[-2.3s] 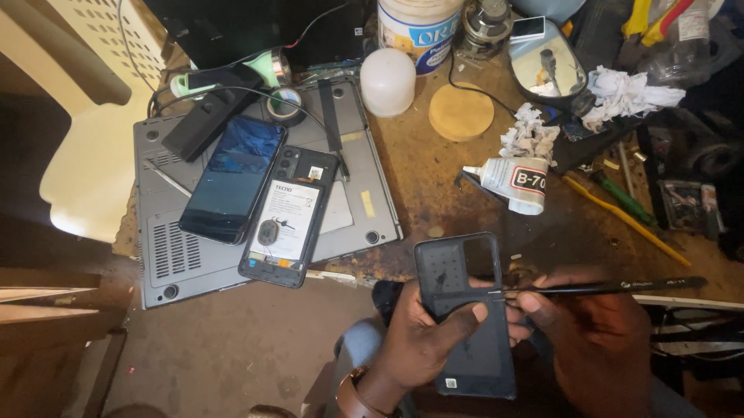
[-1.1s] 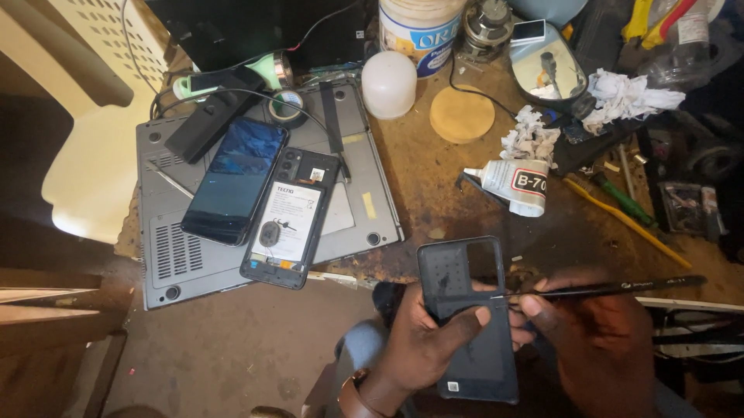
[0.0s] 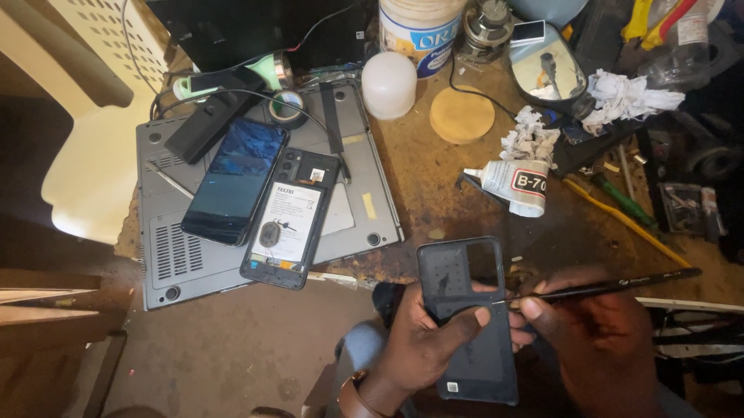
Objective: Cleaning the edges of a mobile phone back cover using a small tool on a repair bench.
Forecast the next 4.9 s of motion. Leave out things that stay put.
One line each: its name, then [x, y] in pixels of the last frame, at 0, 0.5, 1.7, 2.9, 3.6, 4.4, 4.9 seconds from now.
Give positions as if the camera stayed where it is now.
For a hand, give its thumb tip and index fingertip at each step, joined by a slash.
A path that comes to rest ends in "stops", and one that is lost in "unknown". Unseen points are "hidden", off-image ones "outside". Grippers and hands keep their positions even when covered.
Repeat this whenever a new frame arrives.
long black tweezers: [598, 288] [598, 288] [599, 287] [612, 299] [588, 333] [584, 335] [578, 339]
left hand: [482, 306]/[492, 291] [484, 309]/[496, 293] [482, 307]/[494, 290] [469, 287]/[476, 261] [469, 291]/[480, 273] [468, 291]/[480, 269] [464, 290]/[473, 269]
right hand: [530, 305]/[545, 291] [528, 302]/[547, 291] [530, 303]/[545, 292] [526, 295]/[539, 287] [513, 316]/[541, 315] [515, 315]/[541, 320] [510, 323]/[527, 314]

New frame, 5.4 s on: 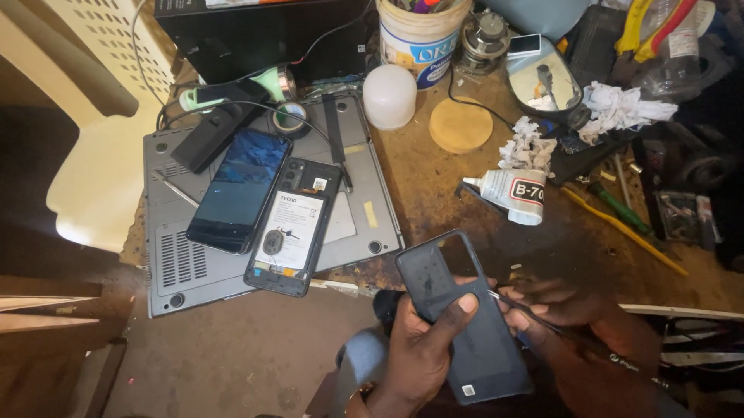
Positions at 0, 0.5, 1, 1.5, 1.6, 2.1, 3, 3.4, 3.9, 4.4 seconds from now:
dark grey phone back cover: [464, 316] [464, 317] [463, 315] [464, 318] [463, 316] [473, 325] [474, 327] [482, 337] stops
long black tweezers: [584, 341] [584, 344] [588, 343] [655, 324] [651, 331] [571, 337] [565, 339] [576, 341] stops
left hand: [469, 297]/[480, 280] [469, 298]/[484, 282] [472, 298]/[485, 283] [464, 301]/[479, 279] [463, 296]/[468, 289] [475, 299]/[488, 291] [477, 302]/[484, 301] [486, 317]/[477, 304] [483, 315]/[471, 306] [487, 319]/[477, 310]
right hand: [521, 325]/[536, 322] [512, 322]/[534, 324] [523, 338]/[541, 325] [599, 306]/[598, 282] [587, 314]/[566, 296] [506, 317]/[498, 303] [516, 339]/[500, 310] [520, 326]/[516, 332] [520, 331]/[508, 329] [518, 329]/[518, 335]

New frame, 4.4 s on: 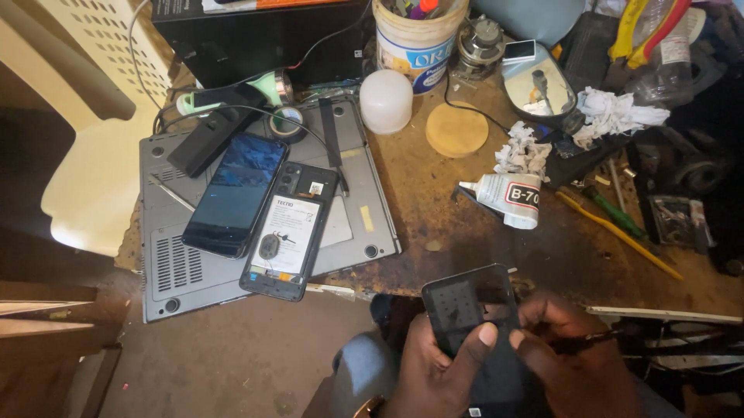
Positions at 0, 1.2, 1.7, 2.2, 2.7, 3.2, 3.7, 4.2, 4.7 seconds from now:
long black tweezers: [574, 343] [576, 342] [582, 332] [583, 334] [577, 332] [579, 333] [572, 334] [578, 331] [626, 320]
right hand: [515, 335]/[515, 342] [518, 339]/[523, 342] [516, 342]/[510, 335] [518, 342]/[512, 332] [514, 345]/[516, 334] [524, 347]/[526, 339] [517, 348]/[523, 335] [524, 340]/[516, 336] [559, 315]/[561, 323]

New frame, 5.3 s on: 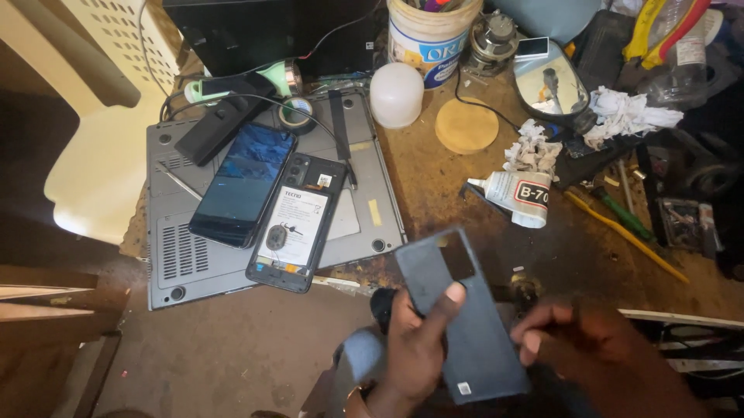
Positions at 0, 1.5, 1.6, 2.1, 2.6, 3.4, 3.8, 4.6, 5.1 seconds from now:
dark grey phone back cover: [462, 315] [437, 270] [436, 270] [432, 269] stops
long black tweezers: [587, 336] [600, 311] [610, 303] [592, 331] [586, 334] [590, 335] [586, 337] stops
left hand: [454, 288]/[449, 280] [479, 295]/[504, 278] [479, 297]/[505, 281] [471, 297]/[487, 286] [466, 298]/[487, 285] [465, 300]/[475, 275] [464, 300]/[477, 280] stops
right hand: [529, 335]/[519, 344] [638, 287]/[577, 308] [592, 306]/[568, 299] [541, 328]/[532, 314] [538, 329]/[528, 318] [540, 328]/[533, 321] [533, 330]/[526, 316] [539, 333]/[530, 325] [533, 330]/[529, 328]

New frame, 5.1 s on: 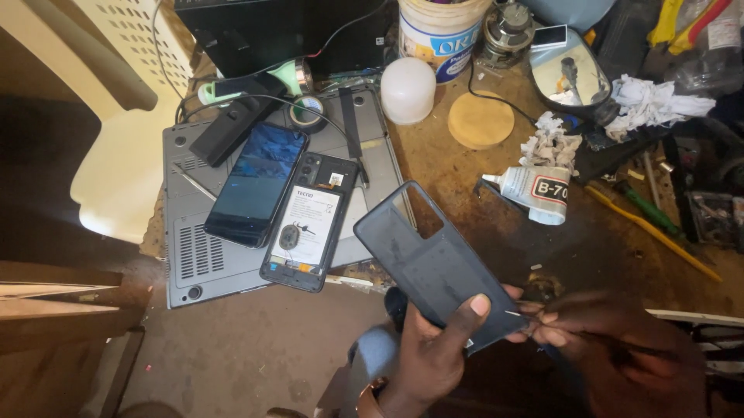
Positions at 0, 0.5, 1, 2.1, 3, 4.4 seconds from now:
left hand: [480, 295]/[495, 278] [476, 296]/[477, 265] [483, 299]/[500, 285] [482, 301]/[491, 276] [485, 298]/[503, 285] [484, 301]/[491, 281]

